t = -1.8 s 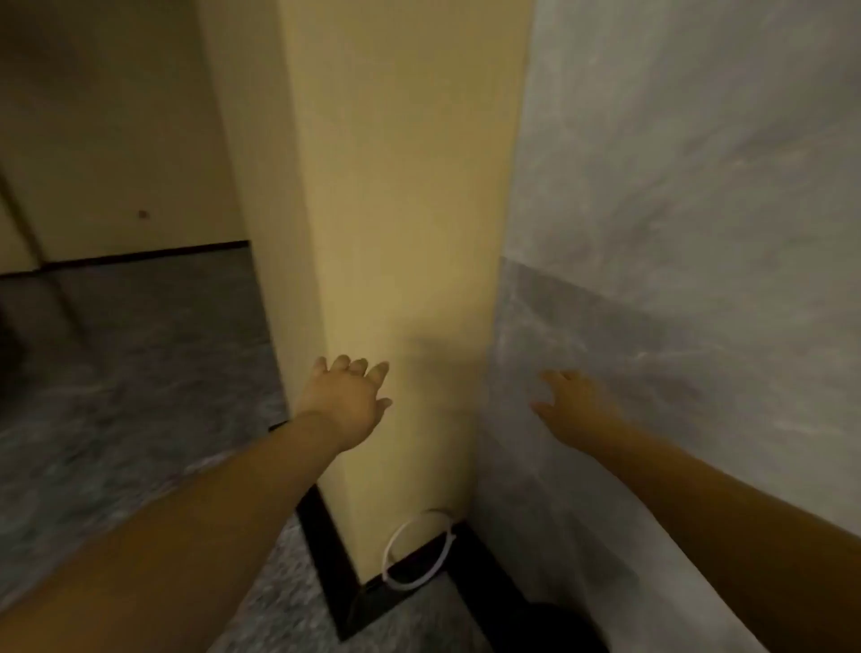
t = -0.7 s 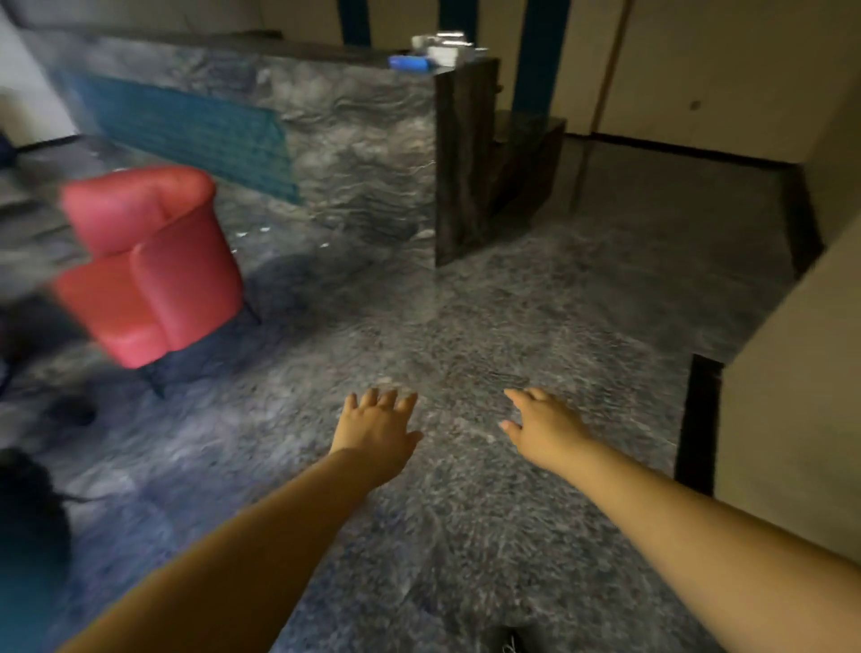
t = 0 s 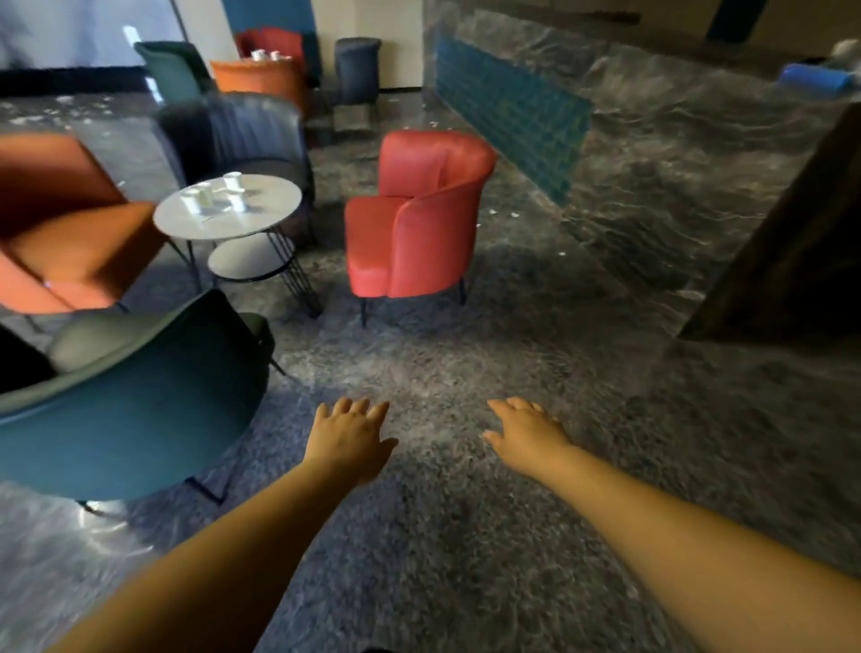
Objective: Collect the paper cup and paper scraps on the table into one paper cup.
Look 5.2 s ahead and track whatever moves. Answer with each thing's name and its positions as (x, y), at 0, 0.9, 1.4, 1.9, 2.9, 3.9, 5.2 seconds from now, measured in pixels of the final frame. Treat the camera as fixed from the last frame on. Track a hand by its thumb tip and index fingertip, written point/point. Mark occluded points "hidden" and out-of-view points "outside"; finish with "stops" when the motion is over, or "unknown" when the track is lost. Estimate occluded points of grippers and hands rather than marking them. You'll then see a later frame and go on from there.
white paper cup: (192, 202) (192, 202) (192, 202) (192, 202) (192, 202) (177, 181) (197, 167)
white paper cup: (238, 199) (238, 199) (238, 199) (238, 199) (238, 199) (237, 197) (234, 180)
left hand: (399, 431)/(387, 390) (304, 264)/(295, 249) (279, 206)/(267, 197) (218, 192)/(205, 185) (195, 176)/(177, 170) (187, 178)/(169, 172) (206, 163)/(190, 159)
right hand: (483, 430)/(492, 402) (365, 262)/(369, 250) (330, 198)/(331, 193) (274, 178)/(276, 174) (231, 167)/(232, 164) (228, 196)/(235, 189) (225, 183)/(238, 169)

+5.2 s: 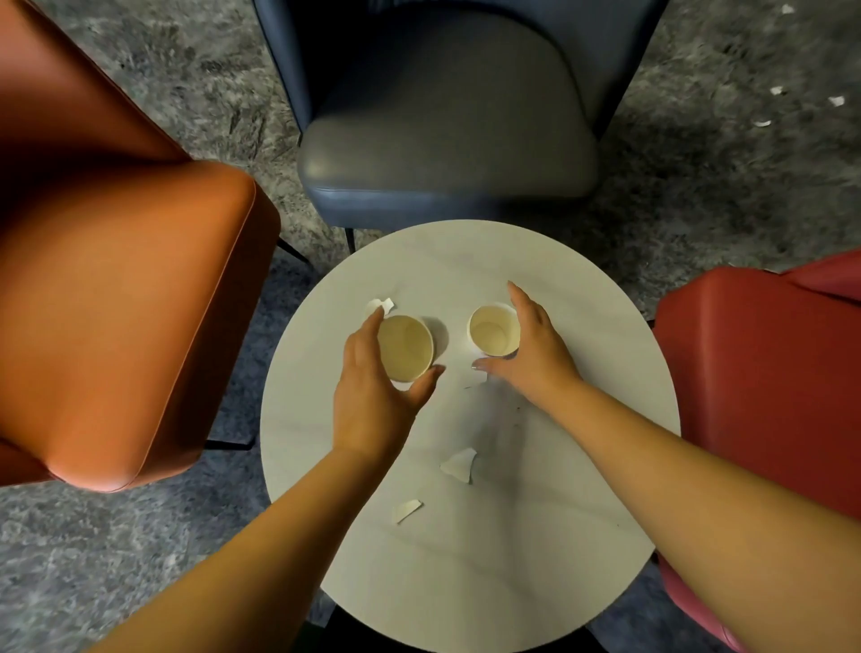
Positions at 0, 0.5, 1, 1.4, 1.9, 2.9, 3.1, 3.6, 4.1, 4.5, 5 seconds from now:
white paper cup: (405, 347) (494, 330) (493, 332) (492, 331) (500, 330) (581, 383) (579, 391) (585, 403) (564, 410) (542, 422) (518, 436)
crumpled paper scrap: (383, 306) (383, 306) (383, 306) (394, 311) (490, 311) hidden hidden hidden hidden hidden hidden
small paper scrap: (479, 375) (479, 375) (479, 375) (479, 375) (479, 375) (485, 381) (566, 379) hidden hidden hidden hidden
folded paper scrap: (512, 373) (512, 373) (512, 373) (512, 373) (512, 373) (512, 373) (513, 372) (516, 370) (566, 404) hidden hidden
triangular paper scrap: (460, 466) (460, 466) (460, 466) (460, 466) (460, 466) (460, 466) (460, 466) (461, 463) (463, 461) (464, 458) (502, 438)
left hand: (445, 369)/(381, 308) (511, 356)/(479, 287) (388, 322)/(360, 296) (380, 306)/(373, 309) (480, 307)/(476, 312) (491, 368)/(473, 363) (565, 375)/(545, 366) (521, 378)/(512, 359) (558, 388)/(561, 385) (471, 452)/(458, 427) (496, 422)/(494, 428)
right hand: (470, 365)/(510, 286) (508, 373)/(552, 304) (472, 361)/(497, 285) (475, 359)/(488, 295) (481, 356)/(503, 296) (559, 412)/(591, 352) (558, 419)/(586, 358) (566, 433)/(595, 372) (546, 440)/(569, 377) (526, 458)/(544, 392) (504, 469)/(518, 400)

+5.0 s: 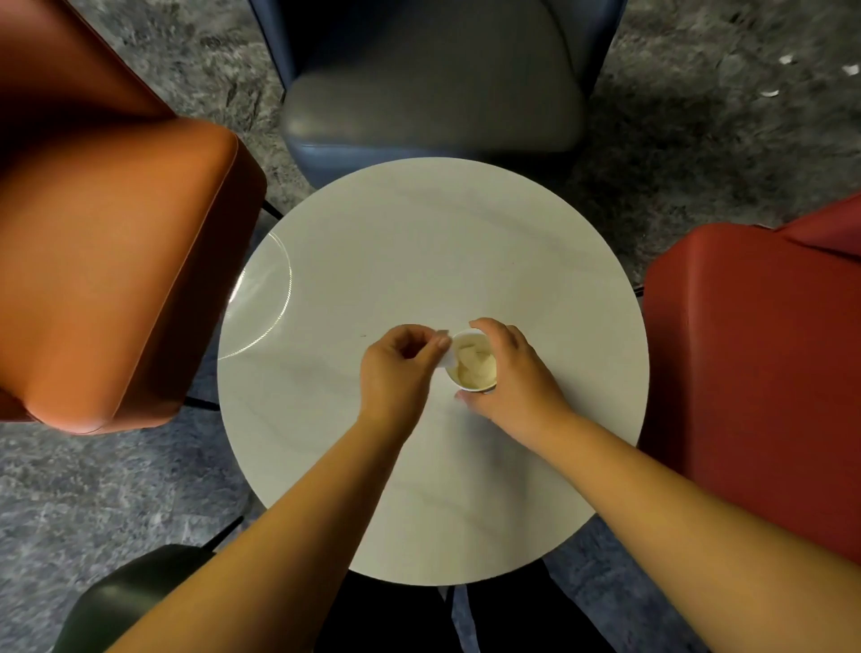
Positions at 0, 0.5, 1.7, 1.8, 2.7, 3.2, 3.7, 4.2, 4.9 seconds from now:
white paper cup: (472, 361) (455, 371) (505, 354) (548, 357) outside outside outside outside outside
left hand: (443, 336)/(440, 342) (374, 441)/(367, 411) (425, 319)/(432, 319) (435, 333)/(439, 328) (797, 296)/(774, 260) outside/(835, 136) outside outside outside
right hand: (456, 393)/(472, 323) (438, 407)/(453, 338) (483, 387)/(520, 310) (515, 387)/(563, 311) outside outside outside outside outside

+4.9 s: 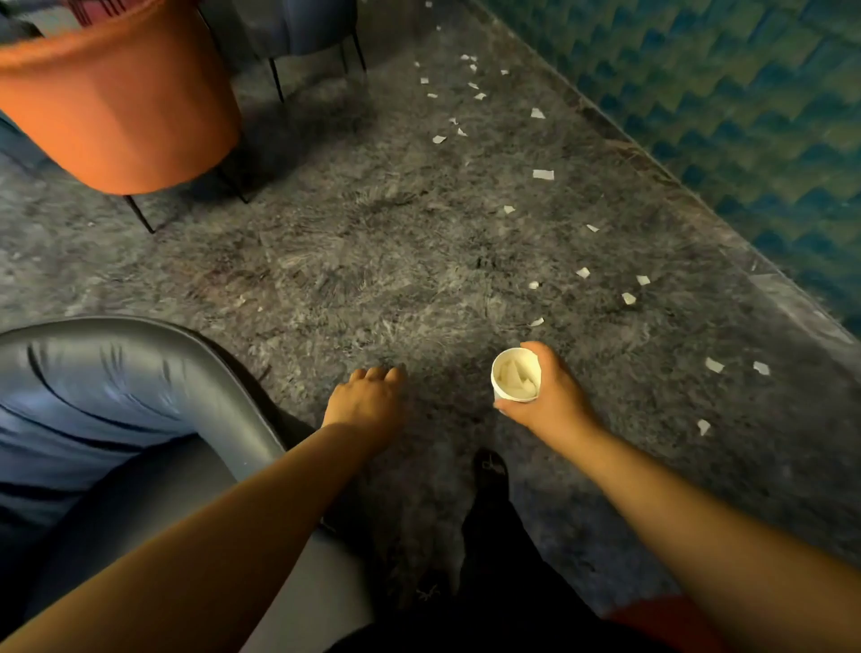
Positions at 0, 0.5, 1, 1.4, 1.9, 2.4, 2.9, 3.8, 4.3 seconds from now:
white paper cup: (517, 376) (479, 199) (385, 108) (348, 44) outside outside outside outside outside
left hand: (403, 388)/(400, 357) (393, 237)/(380, 219) (315, 138)/(302, 129) (289, 63)/(279, 55) outside outside outside outside outside
right hand: (494, 400)/(520, 343) (469, 221)/(480, 177) (375, 122)/(382, 87) (340, 55)/(346, 27) outside outside outside outside outside

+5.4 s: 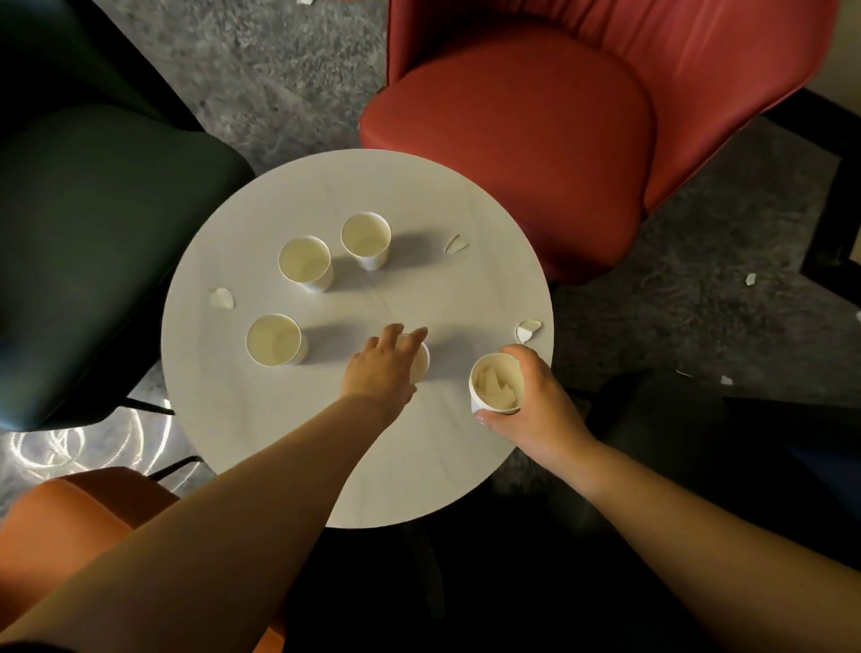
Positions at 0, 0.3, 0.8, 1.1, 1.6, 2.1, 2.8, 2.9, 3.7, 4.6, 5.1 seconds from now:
white paper cup: (496, 382) (439, 354) (396, 343) (395, 334) (405, 319) (430, 319) (462, 307) (464, 293) (376, 296) (378, 302) (394, 318)
white paper cup: (416, 361) (345, 316) (268, 331) (286, 342) (277, 244) (304, 240) (387, 277) (391, 290) hidden hidden hidden
rounded paper scrap: (221, 298) (221, 298) (221, 298) (221, 298) (221, 298) (221, 298) (221, 298) (221, 298) (218, 301) (367, 297) hidden
left hand: (409, 385)/(417, 323) (357, 343)/(337, 272) (280, 356)/(259, 289) (294, 370)/(286, 308) (301, 268)/(269, 206) (325, 260)/(291, 201) (390, 310)/(389, 244) (392, 324)/(390, 248) (223, 309)/(200, 286) (354, 283)/(348, 279) (344, 416)/(340, 390)
right hand: (470, 415)/(494, 354) (413, 386)/(441, 327) (371, 375)/(404, 317) (369, 361)/(403, 308) (377, 345)/(414, 299) (403, 343)/(434, 299) (433, 329)/(468, 283) (433, 316)/(471, 268) (357, 327)/(381, 272) (355, 330)/(379, 275) (375, 349)/(398, 291)

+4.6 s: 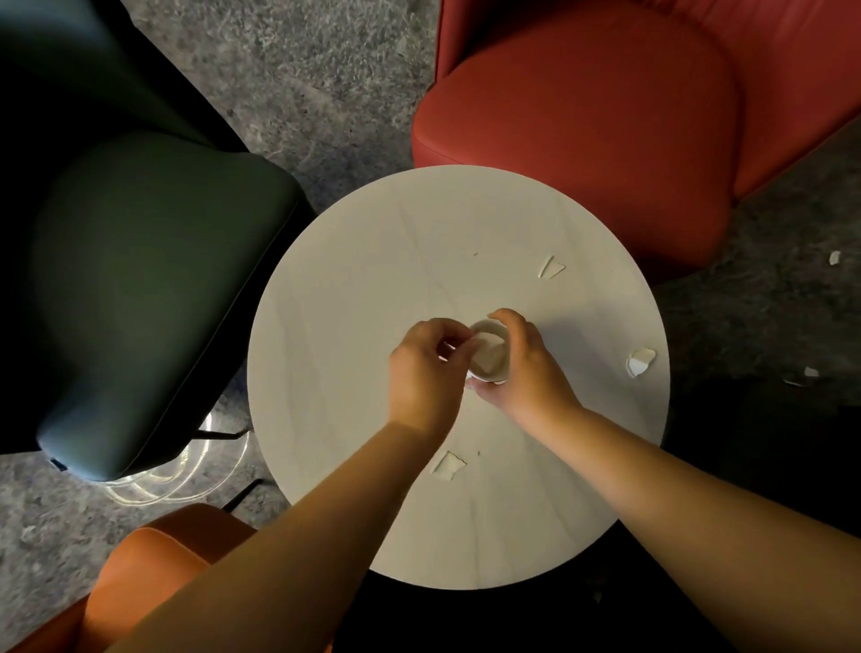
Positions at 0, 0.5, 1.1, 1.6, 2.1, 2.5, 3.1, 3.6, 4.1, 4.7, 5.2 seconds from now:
white paper cup: (488, 350) (508, 368) (554, 380) (611, 402) (675, 414) (660, 389) (628, 331) (628, 336) (624, 328) (462, 394) (190, 566)
square paper scrap: (448, 466) (450, 456) (503, 388) hidden hidden hidden hidden hidden hidden hidden hidden
folded paper scrap: (640, 361) (640, 361) (640, 361) (640, 361) (638, 369) (611, 316) hidden hidden hidden hidden hidden
curled paper scrap: (550, 268) (550, 268) (550, 268) (550, 268) (550, 268) (550, 268) (550, 268) (561, 271) (617, 322) hidden hidden
left hand: (474, 341)/(474, 341) (450, 469)/(439, 438) (507, 383)/(485, 391) (574, 339)/(577, 337) (640, 378)/(657, 362) (614, 322)/(609, 318) (549, 270)/(549, 262) (560, 273)/(549, 276) (619, 323)/(628, 311) (334, 506)/(320, 482) outside
right hand: (464, 382)/(488, 320) (489, 403)/(510, 338) (536, 413)/(555, 344) (589, 432)/(617, 365) (645, 441)/(679, 372) (634, 417)/(667, 354) (600, 360)/(633, 301) (603, 367)/(631, 304) (592, 359)/(617, 297) (455, 444)/(442, 355) (183, 628)/(164, 526)

